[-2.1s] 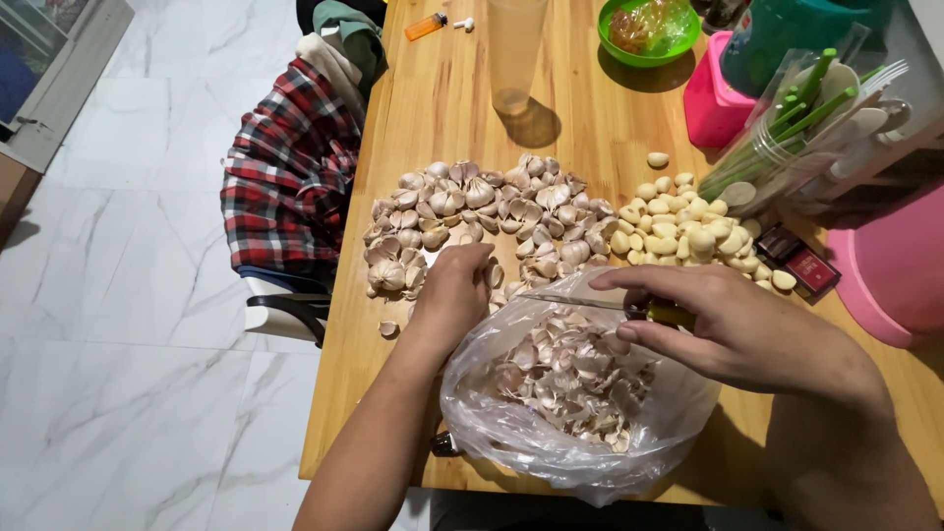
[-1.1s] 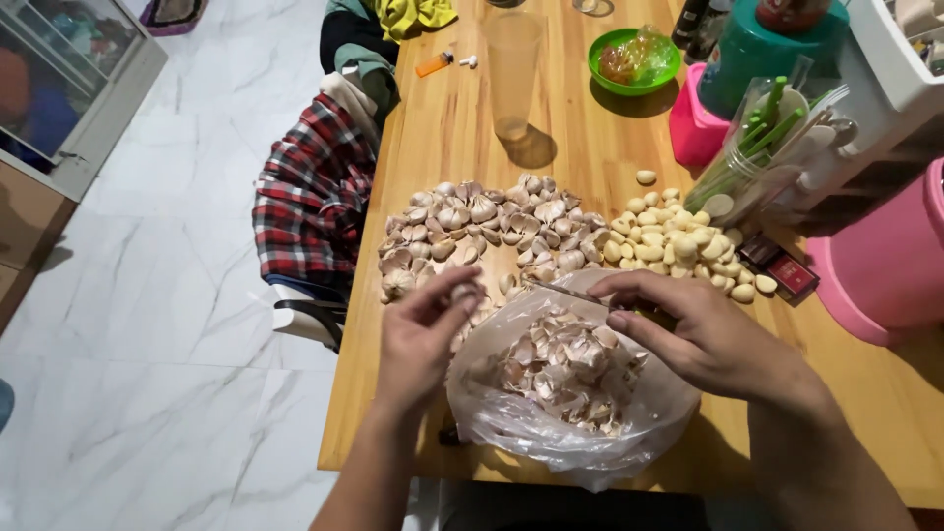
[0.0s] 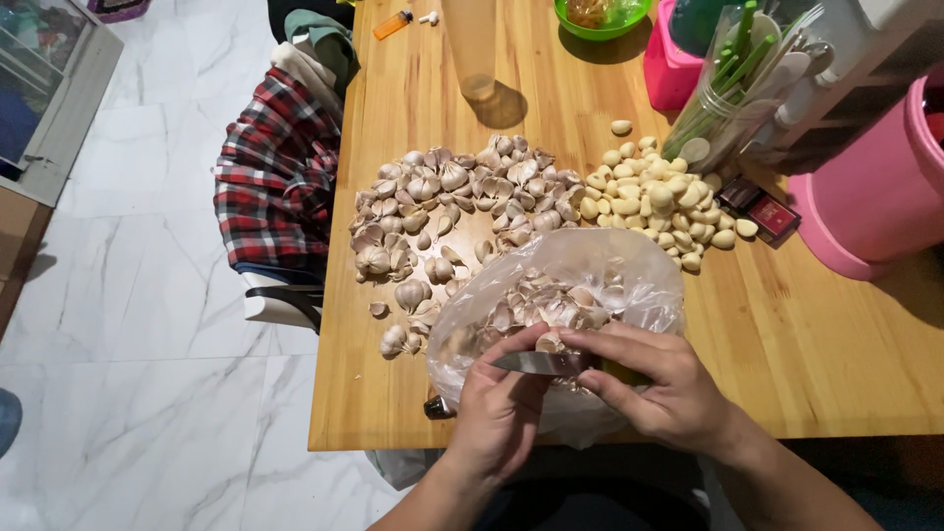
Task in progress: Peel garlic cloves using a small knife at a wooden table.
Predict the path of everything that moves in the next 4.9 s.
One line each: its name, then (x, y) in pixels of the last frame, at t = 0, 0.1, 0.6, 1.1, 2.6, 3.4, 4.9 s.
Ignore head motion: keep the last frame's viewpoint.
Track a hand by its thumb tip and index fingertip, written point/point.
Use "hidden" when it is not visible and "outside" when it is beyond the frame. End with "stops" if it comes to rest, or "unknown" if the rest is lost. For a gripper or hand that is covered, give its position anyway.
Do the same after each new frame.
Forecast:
small knife with yellow handle: (572, 364) (572, 364) (573, 364) (573, 368) (566, 355) (578, 348) (578, 322)
garlic clove: (550, 344) (550, 344) (551, 345) (552, 350) (556, 353) (561, 359) (536, 343)
left hand: (533, 362)/(540, 331) (535, 363)/(541, 331) (537, 362)/(545, 333) (549, 373)/(550, 339) (551, 369)/(556, 354) (547, 364)/(557, 345) (531, 355)/(529, 327)
right hand: (587, 379)/(567, 332) (588, 379)/(566, 333) (589, 378)/(567, 336) (589, 381)/(563, 342) (575, 368)/(564, 341) (591, 355)/(574, 341) (591, 337)/(579, 310)

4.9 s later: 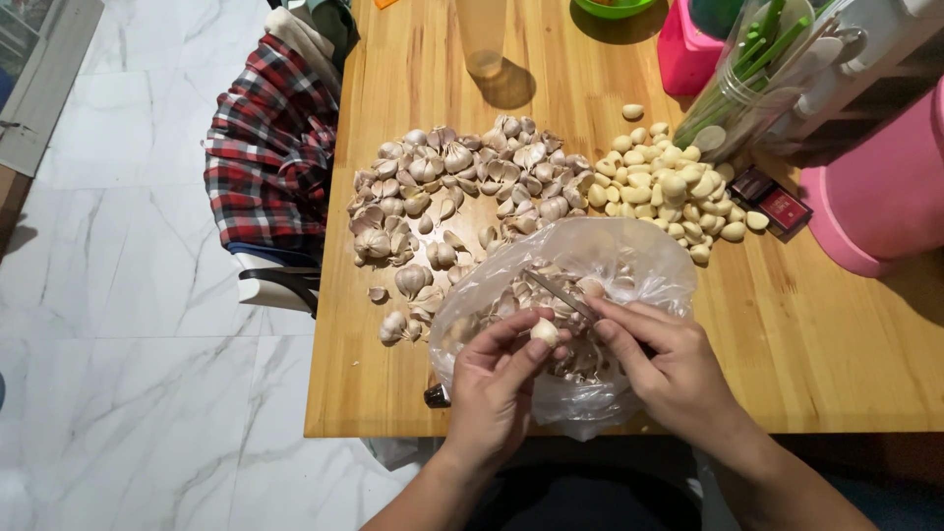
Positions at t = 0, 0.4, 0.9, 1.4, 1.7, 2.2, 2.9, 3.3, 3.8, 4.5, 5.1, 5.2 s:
small knife with yellow handle: (588, 313) (591, 317) (582, 351) (582, 347) (575, 349) (576, 348) (587, 333) (602, 315) (608, 304) (577, 332) (574, 339) (576, 341)
garlic clove: (544, 333) (549, 331) (549, 326) (548, 328) (550, 330) (554, 333) (555, 335) (545, 327) (537, 321) (550, 333) (558, 348) (559, 348)
left hand: (539, 346)/(537, 316) (537, 342)/(539, 316) (546, 350)/(527, 303) (543, 344)/(530, 307) (549, 358)/(539, 313) (554, 361)/(540, 311) (547, 352)/(545, 314) (541, 339)/(541, 310) (540, 338)/(536, 302) (545, 355)/(542, 317) (551, 358)/(546, 340) (554, 361)/(549, 345)
right hand: (601, 329)/(590, 301) (599, 332)/(593, 304) (597, 365)/(587, 330) (591, 362)/(582, 330) (585, 366)/(568, 325) (587, 366)/(570, 332) (599, 350)/(582, 322) (614, 329)/(599, 298) (614, 317)/(607, 275) (592, 351)/(570, 317) (591, 357)/(569, 328) (593, 354)/(573, 327)

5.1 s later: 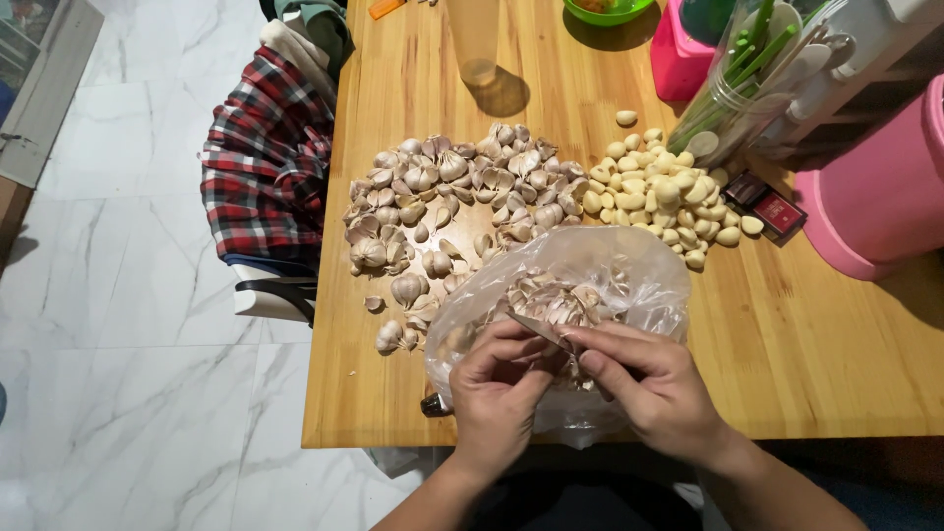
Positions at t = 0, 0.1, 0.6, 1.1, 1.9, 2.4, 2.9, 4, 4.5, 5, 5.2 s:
small knife with yellow handle: (569, 345) (571, 347) (592, 347) (579, 336) (600, 310) (605, 310) (583, 328) (607, 316) (611, 327) (602, 329) (589, 339)
garlic clove: (553, 354) (555, 354) (556, 345) (555, 339) (523, 332) (515, 336) (501, 345) (533, 338) (547, 340) (551, 337) (563, 345)
left hand: (547, 364)/(541, 346) (550, 367)/(544, 351) (552, 361)/(554, 335) (554, 359)/(552, 327) (511, 336)/(539, 311) (499, 338)/(532, 318) (479, 344)/(516, 328) (526, 347)/(534, 320) (541, 355)/(539, 333) (535, 348)/(548, 323) (553, 357)/(553, 334)
right hand: (586, 362)/(564, 334) (588, 360)/(567, 333) (611, 350)/(576, 334) (601, 349)/(576, 332) (614, 325)/(599, 296) (617, 330)/(606, 299) (594, 344)/(589, 303) (602, 338)/(602, 313) (597, 339)/(594, 327) (587, 351)/(578, 311) (578, 362)/(567, 328)

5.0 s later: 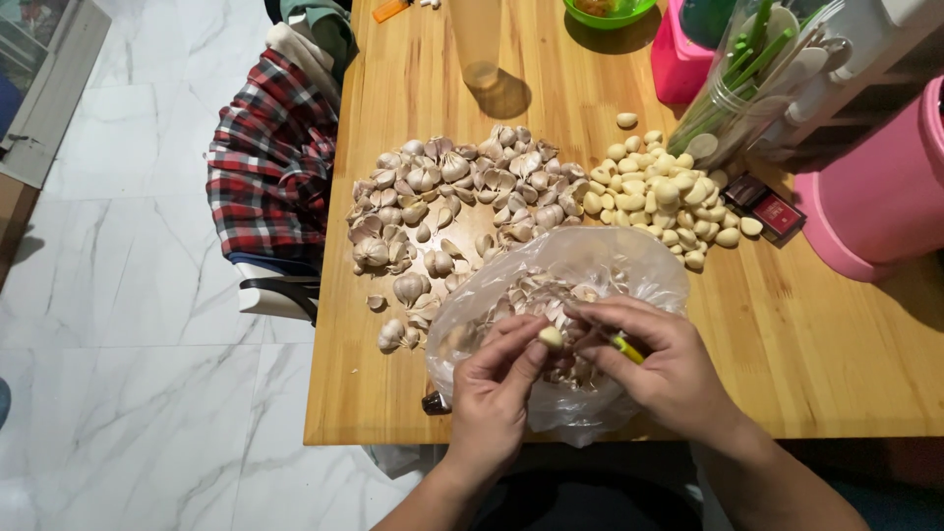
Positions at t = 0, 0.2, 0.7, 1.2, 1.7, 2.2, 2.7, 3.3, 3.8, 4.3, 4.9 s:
small knife with yellow handle: (602, 330) (589, 340) (741, 186) (709, 169) (596, 204) (567, 190) (576, 182) (576, 185) (573, 188) (564, 213) (541, 359)
garlic clove: (552, 338) (563, 346) (704, 173) (676, 157) hidden hidden hidden hidden hidden hidden hidden
garlic clove: hidden hidden hidden hidden hidden hidden hidden hidden hidden (433, 192) (522, 347)
left hand: (535, 348)/(548, 324) (553, 358)/(553, 335) (554, 353)/(553, 328) (417, 294)/(420, 286) (453, 221)/(445, 195) (455, 215)/(446, 181) (442, 212)/(436, 187) (446, 215)/(458, 204) (436, 198)/(431, 173) (426, 209)/(428, 188) (520, 361)/(518, 338)
right hand: (587, 352)/(578, 312) (578, 362)/(567, 329) (710, 181)/(718, 161) (686, 171)/(693, 151) (589, 228)/(582, 205) (570, 215)/(570, 189) (582, 206)/(580, 177) (578, 208)/(576, 180) (578, 213)/(579, 183) (571, 236)/(566, 208) (562, 371)/(540, 332)

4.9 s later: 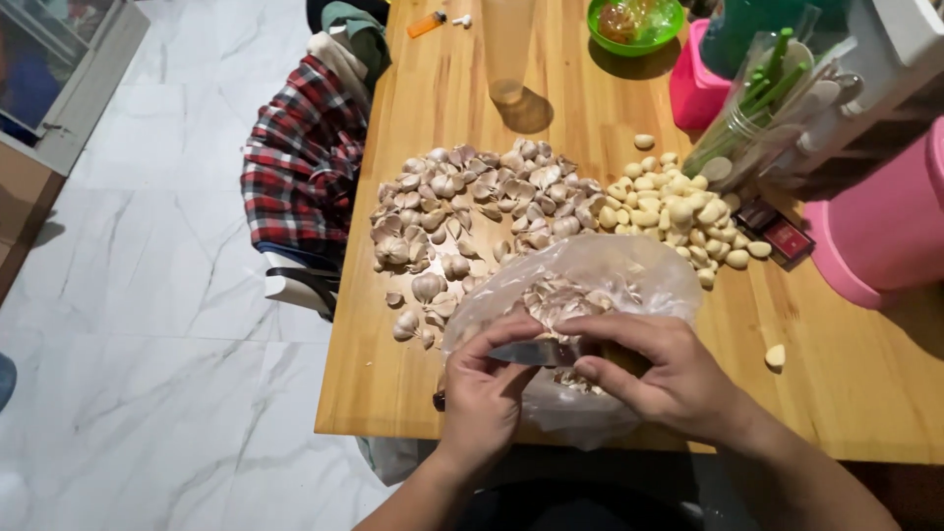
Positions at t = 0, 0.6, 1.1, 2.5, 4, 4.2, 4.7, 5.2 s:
small knife with yellow handle: (563, 353) (581, 363) (584, 354) (602, 333) (603, 381) (601, 379) (594, 377) (605, 368)
garlic clove: (543, 342) (569, 354) (567, 354) (566, 352) (577, 363) (577, 363) (578, 364) (586, 371)
left hand: (540, 355)/(539, 334) (559, 362)/(557, 348) (557, 364)/(566, 356) (564, 368)/(561, 337) (566, 386)/(572, 349) (571, 384)/(572, 350) (572, 380)/(574, 350) (574, 379)/(578, 357)
right hand: (584, 365)/(564, 327) (590, 379)/(576, 345) (590, 367)/(578, 341) (618, 354)/(607, 316) (611, 394)/(592, 351) (609, 395)/(591, 353) (601, 392)/(588, 351) (616, 378)/(593, 368)

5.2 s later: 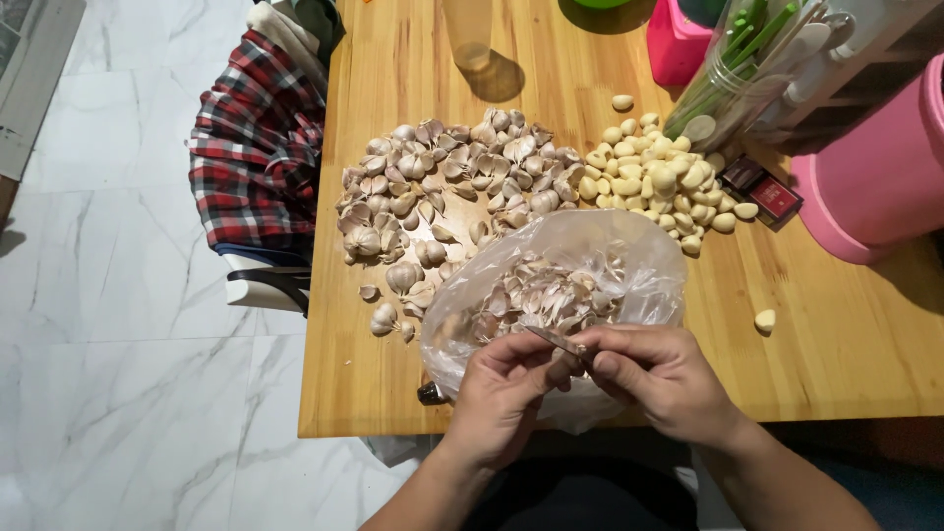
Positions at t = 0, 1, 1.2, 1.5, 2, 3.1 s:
small knife with yellow handle: (584, 353) (584, 341) (587, 326) (619, 301) (597, 306) (571, 354)
garlic clove: (565, 357) (572, 349) (572, 344) (545, 340) stops
left hand: (553, 366)/(556, 343) (563, 368)/(564, 344) (563, 369)/(564, 336) (535, 364)/(531, 334) (522, 351)/(524, 324) (541, 365)/(528, 323)
right hand: (595, 362)/(573, 353) (600, 353)/(577, 337) (606, 341)/(584, 324) (631, 315)/(609, 291) (603, 313)/(592, 286) (583, 364)/(575, 347)

